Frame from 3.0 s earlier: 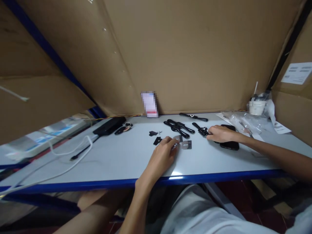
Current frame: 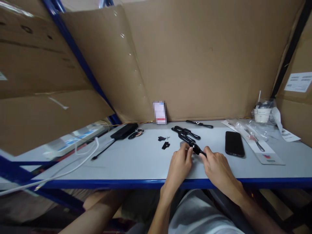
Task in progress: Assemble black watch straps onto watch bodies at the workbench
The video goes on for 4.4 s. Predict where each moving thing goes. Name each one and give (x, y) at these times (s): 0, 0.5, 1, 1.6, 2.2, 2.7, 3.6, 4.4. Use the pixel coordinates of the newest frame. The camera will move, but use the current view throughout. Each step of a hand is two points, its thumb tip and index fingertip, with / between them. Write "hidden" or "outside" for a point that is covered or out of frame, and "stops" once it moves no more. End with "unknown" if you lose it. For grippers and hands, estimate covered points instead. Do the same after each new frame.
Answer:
left hand: (192, 148)/(192, 153) (192, 154)/(194, 157) (192, 154)/(192, 157) (192, 153)/(190, 159) (189, 153)/(189, 161) (190, 155)/(189, 162) (189, 153)/(189, 162) (189, 159)/(195, 154)

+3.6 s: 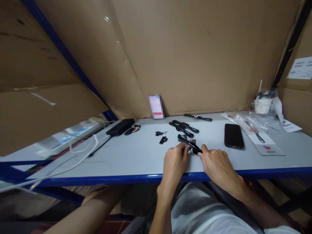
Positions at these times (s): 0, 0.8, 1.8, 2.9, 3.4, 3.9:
black strap-shaped piece with metal center: (193, 146) (194, 144) (197, 142) (206, 140) stops
left hand: (188, 146)/(187, 155) (188, 152)/(194, 148) (183, 147)/(186, 144) (187, 149)/(191, 148) (181, 143)/(186, 140) (184, 145)/(184, 135)
right hand: (202, 153)/(204, 153) (202, 153)/(204, 150) (205, 149)/(206, 144) (216, 148)/(217, 147) (216, 149)/(217, 147) (218, 150)/(217, 146)

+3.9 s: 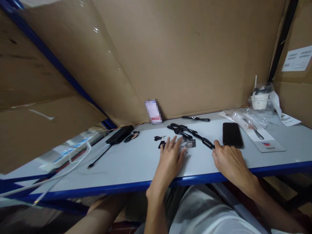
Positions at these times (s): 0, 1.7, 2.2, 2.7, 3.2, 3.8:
black strap-shaped piece with metal center: (205, 142) hidden (189, 125) (195, 124) (201, 125) (211, 124)
small gray metal plate: (191, 144) hidden (176, 142) stops

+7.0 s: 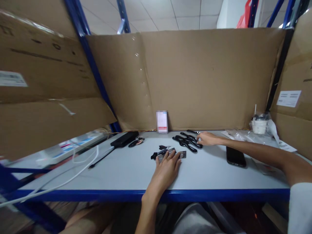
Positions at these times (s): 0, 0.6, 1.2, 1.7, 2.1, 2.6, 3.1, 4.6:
black strap-shaped piece with metal center: (191, 138) (192, 137) (198, 137) stops
black strap-shaped piece with metal center: (197, 132) (197, 132) (200, 133) (199, 133) (203, 134) (209, 129) (213, 129) (200, 152)
small gray metal plate: (160, 157) (161, 156) hidden hidden hidden hidden hidden (154, 158)
left hand: (180, 160)/(181, 152) (180, 160)/(181, 153) (185, 154)/(183, 148) unknown
right hand: (199, 142)/(199, 142) (200, 142)/(198, 141) (207, 137)/(210, 137) (211, 136)/(209, 137) (209, 139)/(211, 138) (207, 132)/(214, 133) (212, 130)/(219, 136) (206, 161)/(206, 164)

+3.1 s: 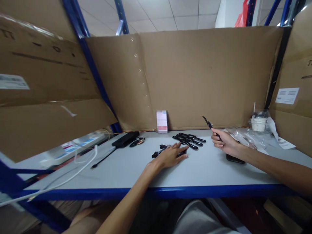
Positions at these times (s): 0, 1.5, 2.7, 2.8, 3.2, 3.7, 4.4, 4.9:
black strap-shaped piece with metal center: (212, 128) (199, 150) (193, 155) (193, 155) (195, 158) (197, 157) (195, 159) (197, 156)
left hand: (188, 155)/(188, 146) (187, 150)/(188, 149) (195, 159)/(189, 165) (194, 159)/(189, 165) (192, 164)/(188, 161) (193, 164)/(190, 161) (191, 160)/(188, 165) (193, 163)/(195, 165)
right hand: (210, 129)/(218, 135) (205, 159)/(205, 163) (203, 169)/(201, 163) (202, 167)/(201, 163) (202, 165)/(204, 166) (203, 165)/(205, 168) (203, 168)/(204, 167) (205, 165)/(206, 166)

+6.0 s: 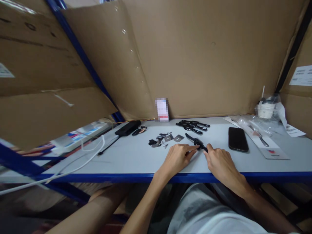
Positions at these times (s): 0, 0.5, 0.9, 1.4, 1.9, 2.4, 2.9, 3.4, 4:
left hand: (195, 150)/(199, 147) (193, 149)/(196, 144) (192, 151)/(194, 150) (193, 151)/(193, 151) (192, 147)/(192, 146) (195, 148)/(194, 150) (193, 149)/(195, 148) (192, 147)/(191, 149) (192, 150)/(193, 146)

